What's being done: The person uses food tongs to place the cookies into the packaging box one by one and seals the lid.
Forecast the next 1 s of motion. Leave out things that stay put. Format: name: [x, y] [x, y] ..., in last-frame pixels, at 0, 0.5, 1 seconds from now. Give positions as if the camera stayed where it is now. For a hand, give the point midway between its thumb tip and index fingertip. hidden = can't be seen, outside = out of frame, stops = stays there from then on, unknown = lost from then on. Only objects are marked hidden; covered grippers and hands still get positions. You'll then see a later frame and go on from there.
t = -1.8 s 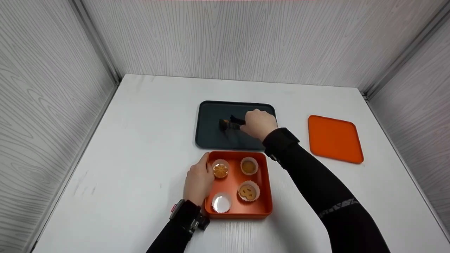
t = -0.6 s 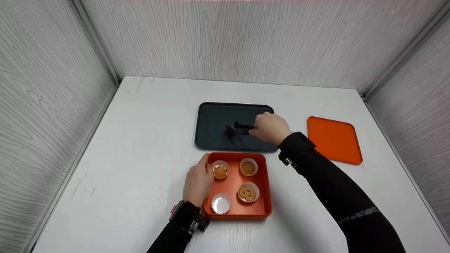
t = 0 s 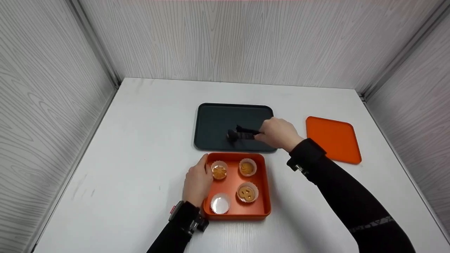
right hand: [260, 136] [263, 137] [269, 140]

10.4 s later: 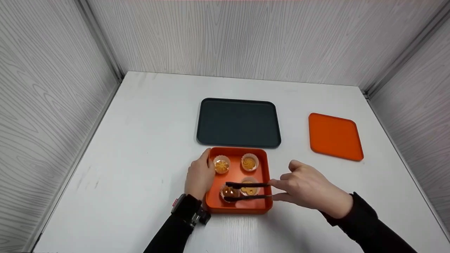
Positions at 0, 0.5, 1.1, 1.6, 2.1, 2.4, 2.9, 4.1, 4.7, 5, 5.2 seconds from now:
black-tipped metal tongs: [261, 191] [266, 184] [287, 167] [308, 146] [305, 148] [302, 150] [297, 154] stops
right hand: [268, 188] [276, 184] [297, 170] [313, 156] [309, 156] [305, 162] [296, 168] [330, 152] [333, 156] [341, 158] [343, 157]

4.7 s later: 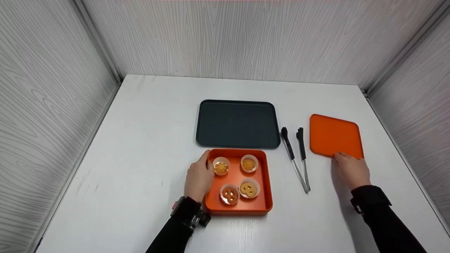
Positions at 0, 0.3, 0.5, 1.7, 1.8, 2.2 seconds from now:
orange square lid: [336, 137] [337, 140] [337, 140] [342, 131] [337, 130] [323, 130]
right hand: [333, 156] [341, 158] [343, 157] [358, 130] [356, 129] [344, 125]

